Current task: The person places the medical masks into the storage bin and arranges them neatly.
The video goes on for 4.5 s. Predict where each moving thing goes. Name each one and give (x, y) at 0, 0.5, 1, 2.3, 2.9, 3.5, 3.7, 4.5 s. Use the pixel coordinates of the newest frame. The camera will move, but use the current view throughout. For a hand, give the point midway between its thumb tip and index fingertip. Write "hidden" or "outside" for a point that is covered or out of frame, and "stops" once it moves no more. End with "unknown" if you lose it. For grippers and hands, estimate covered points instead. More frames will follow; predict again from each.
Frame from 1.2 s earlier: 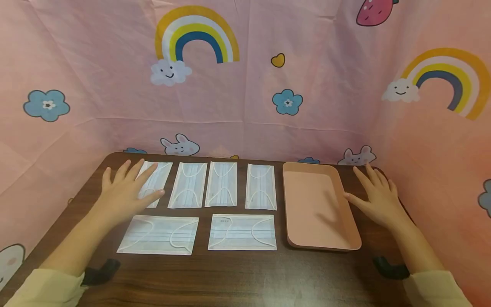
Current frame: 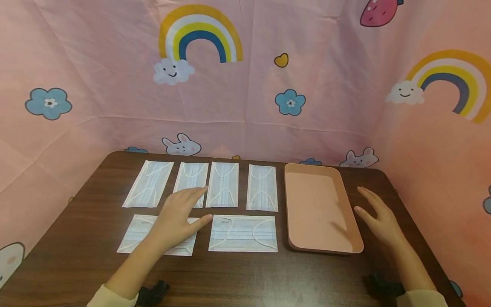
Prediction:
left hand: (202, 202) (222, 212) (230, 218) (229, 220) (229, 220) (231, 219) stops
right hand: (348, 197) (347, 203) (346, 207) (342, 211) stops

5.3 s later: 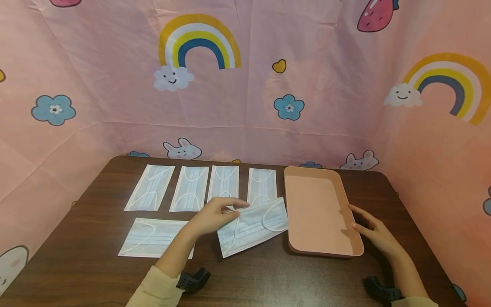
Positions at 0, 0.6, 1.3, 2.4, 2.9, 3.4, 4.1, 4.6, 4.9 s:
light blue medical mask: (252, 227) (270, 212) (294, 202) (316, 201) (320, 204) (322, 206) (324, 213) (327, 217) (329, 220)
left hand: (237, 209) (248, 197) (268, 192) (291, 195) (299, 198) (304, 201) (306, 206) (308, 212) (310, 213)

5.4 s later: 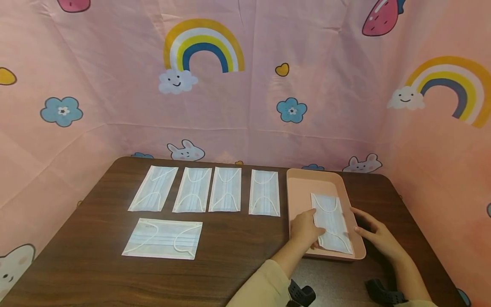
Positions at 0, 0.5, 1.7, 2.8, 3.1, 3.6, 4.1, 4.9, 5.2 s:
left hand: (313, 218) (315, 216) (307, 215) (244, 219) (225, 220) (194, 223) (175, 220) (163, 222) (162, 223)

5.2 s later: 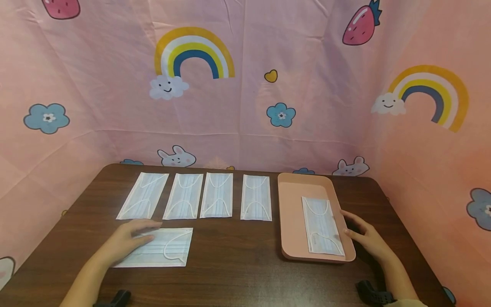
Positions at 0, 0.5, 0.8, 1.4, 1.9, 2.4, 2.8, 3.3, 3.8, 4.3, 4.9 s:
light blue medical mask: (153, 247) (153, 247) (154, 247) (154, 247) (157, 249) (165, 248) (176, 240) (192, 233) (209, 226) (227, 216) (251, 206)
left hand: (152, 230) (151, 233) (151, 234) (151, 234) (152, 236) (159, 233) (167, 226) (182, 219) (196, 213) (217, 206) (239, 196)

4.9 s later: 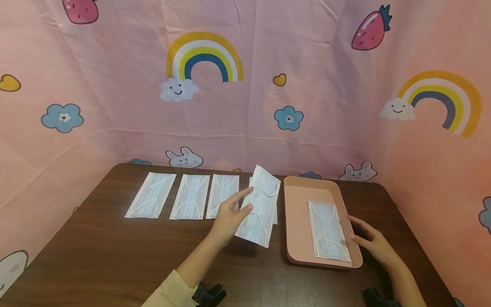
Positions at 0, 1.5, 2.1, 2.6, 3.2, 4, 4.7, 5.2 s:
light blue medical mask: (258, 206) (316, 212) (325, 220) (328, 224) (330, 228) stops
left hand: (245, 197) (304, 202) (313, 211) (316, 212) (316, 220) (313, 228) stops

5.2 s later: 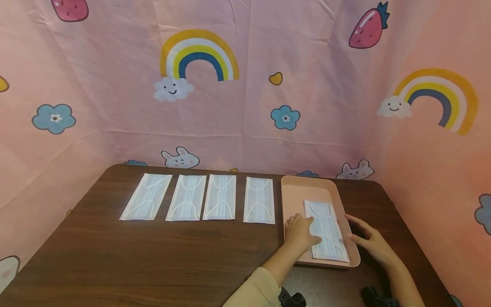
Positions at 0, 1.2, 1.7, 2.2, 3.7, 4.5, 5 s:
left hand: (310, 229) (312, 216) (288, 194) (260, 185) (241, 195) stops

